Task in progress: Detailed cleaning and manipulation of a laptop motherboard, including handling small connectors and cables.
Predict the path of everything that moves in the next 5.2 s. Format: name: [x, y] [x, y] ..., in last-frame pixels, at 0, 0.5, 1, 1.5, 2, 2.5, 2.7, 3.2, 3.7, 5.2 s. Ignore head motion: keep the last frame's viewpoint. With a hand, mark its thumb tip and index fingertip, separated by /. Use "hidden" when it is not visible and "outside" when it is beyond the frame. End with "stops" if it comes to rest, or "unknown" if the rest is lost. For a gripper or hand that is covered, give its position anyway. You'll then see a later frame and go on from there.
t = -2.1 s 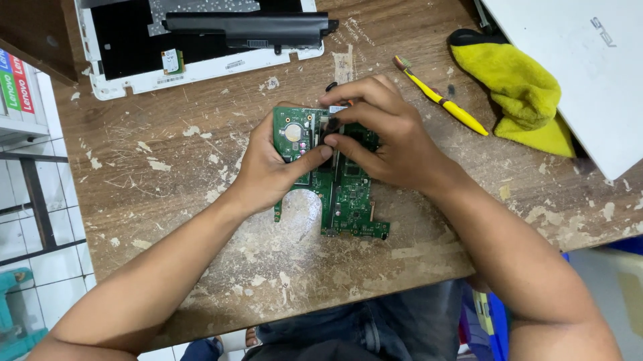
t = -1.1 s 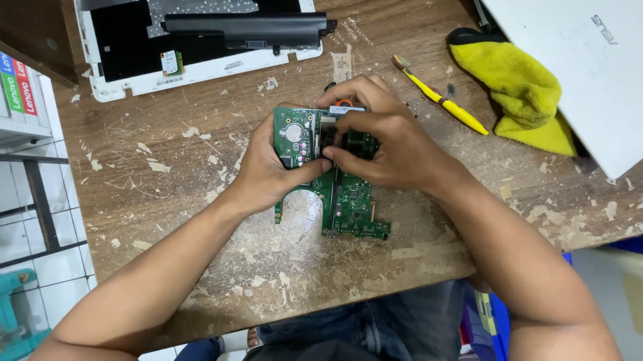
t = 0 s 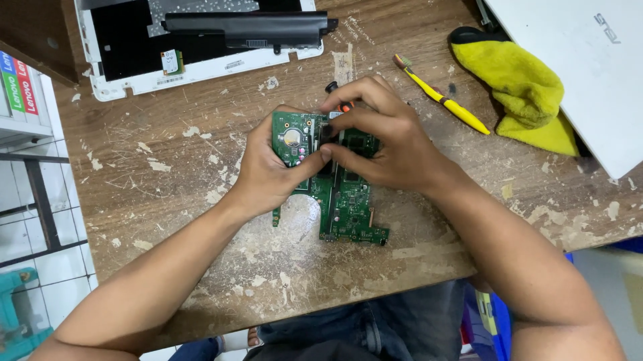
small black brush: [328, 131] [328, 130] [341, 108] [330, 118] [328, 116] [330, 115] [330, 116] [327, 127] [330, 142] [379, 106]
left hand: [331, 150]/[316, 127] [329, 146]/[315, 129] [316, 148]/[311, 132] [326, 151]/[315, 132] [322, 141]/[309, 137] [326, 143]/[313, 136] [326, 145]/[312, 136] [326, 145]/[312, 140] [324, 138]/[307, 137] [313, 133]/[296, 128]
right hand: [323, 146]/[329, 131] [322, 141]/[333, 129] [332, 121]/[340, 114] [324, 134]/[332, 124] [322, 127]/[333, 120] [324, 129]/[332, 120] [323, 132]/[332, 121] [320, 142]/[319, 120] [328, 129]/[322, 132] [371, 105]/[368, 106]

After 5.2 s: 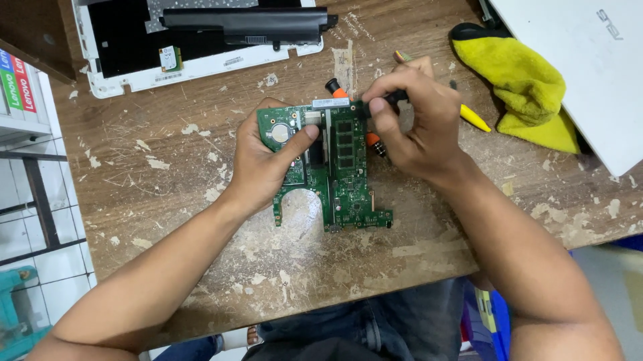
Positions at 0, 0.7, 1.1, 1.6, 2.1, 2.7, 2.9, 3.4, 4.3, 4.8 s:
green laptop motherboard: [323, 165] [317, 150] [317, 149] [317, 150] [318, 150] [321, 153] [321, 153] [321, 152] [319, 133] [318, 132]
small black brush: [380, 103] hidden hidden hidden hidden [351, 126] [351, 123] [355, 124] hidden hidden
left hand: [313, 130]/[296, 125] [297, 119]/[280, 108] [283, 129]/[273, 99] [291, 127]/[275, 102] [295, 127]/[276, 96] [297, 136]/[285, 111] [299, 129]/[287, 111] [299, 130]/[285, 108] [322, 143]/[271, 93] [320, 140]/[269, 94]
right hand: [372, 102]/[369, 103] [335, 128]/[333, 119] [326, 152]/[336, 148] [330, 125]/[328, 113] [330, 137]/[335, 136] [330, 127]/[336, 122] [334, 125]/[332, 118] [342, 122]/[340, 121] [355, 120]/[357, 118] [354, 117]/[357, 113]

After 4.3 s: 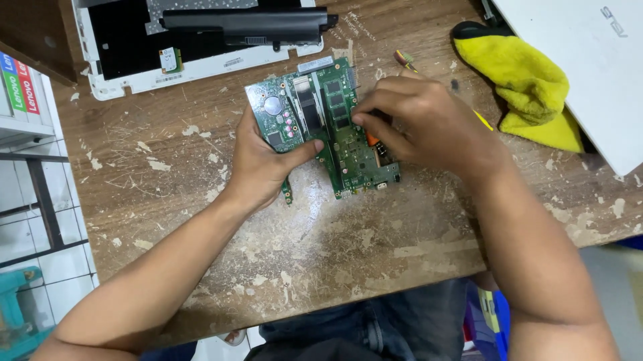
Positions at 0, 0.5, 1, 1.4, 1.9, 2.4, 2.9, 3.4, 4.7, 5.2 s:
left hand: [322, 144]/[271, 94] [320, 141]/[269, 95] [319, 141]/[251, 97] [319, 140]/[256, 97] [320, 139]/[275, 92] [319, 138]/[287, 95] [319, 137]/[288, 96] [318, 136]/[287, 95] [310, 136]/[280, 96] [311, 137]/[284, 96]
right hand: [355, 121]/[357, 118] [354, 118]/[357, 113] [350, 120]/[358, 114] [344, 123]/[356, 117] [334, 141]/[346, 132] [331, 158]/[342, 147] [334, 152]/[346, 144] [334, 162]/[347, 156] [320, 171]/[329, 166] [330, 185]/[338, 185]

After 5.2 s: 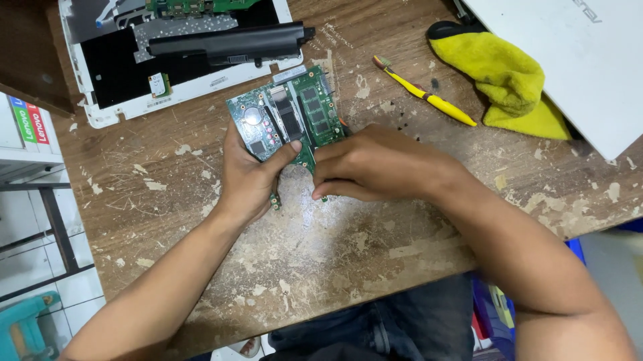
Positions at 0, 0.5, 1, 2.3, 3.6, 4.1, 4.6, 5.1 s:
green laptop motherboard: [300, 138] [299, 134] [289, 122] [291, 131] [289, 124] [289, 123] stops
small black brush: hidden hidden [348, 166] hidden [357, 110] [341, 167] [346, 176] [355, 163]
orange and black screwdriver: hidden hidden hidden [347, 90] [360, 75] stops
left hand: [296, 147]/[267, 110] [297, 144]/[266, 110] [286, 132]/[255, 111] [285, 142]/[249, 123] [288, 143]/[259, 121] [288, 142]/[262, 116] [288, 141]/[255, 113] [287, 142]/[247, 112]
right hand: [317, 193]/[325, 191] [328, 175]/[331, 178] [341, 180]/[333, 178] [348, 109]/[377, 106] [347, 125]/[345, 120] [330, 179]/[321, 178] [334, 181]/[327, 182] [339, 169]/[326, 168]

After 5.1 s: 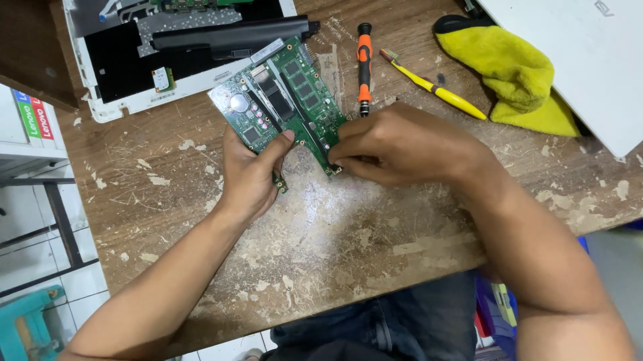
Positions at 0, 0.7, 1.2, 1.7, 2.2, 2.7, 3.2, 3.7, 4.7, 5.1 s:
small black brush: [358, 159] [350, 168] [360, 160] [356, 158] [352, 159] hidden hidden hidden [363, 153] [371, 150]
left hand: [289, 137]/[249, 107] [289, 135]/[261, 109] [290, 132]/[262, 110] [291, 134]/[265, 111] stops
right hand: [342, 165]/[329, 164] [341, 175]/[334, 178] [349, 169]/[344, 176] [344, 169]/[334, 178] [340, 168]/[334, 175] [348, 164]/[336, 172] [355, 158]/[346, 166] [355, 151]/[351, 151] [356, 163]/[346, 169] [365, 157]/[357, 164]

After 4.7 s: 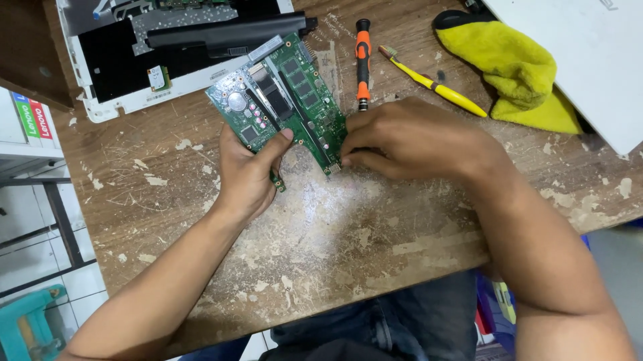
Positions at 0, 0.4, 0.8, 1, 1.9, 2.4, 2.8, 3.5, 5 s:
small black brush: [362, 151] [370, 149] hidden hidden hidden hidden [372, 137] hidden [392, 113]
left hand: [289, 132]/[263, 109] [291, 130]/[265, 108] [290, 137]/[262, 111] [289, 137]/[258, 107] [289, 137]/[250, 105] [289, 138]/[256, 108] [290, 138]/[262, 107] [289, 137]/[259, 109] [290, 137]/[254, 106]
right hand: [355, 162]/[345, 167] [364, 156]/[356, 163] [347, 156]/[345, 158] [353, 146]/[366, 151] [372, 131]/[373, 134] [369, 135]/[377, 137] [354, 150]/[352, 154] [349, 131]/[353, 131] [377, 123]/[371, 129]

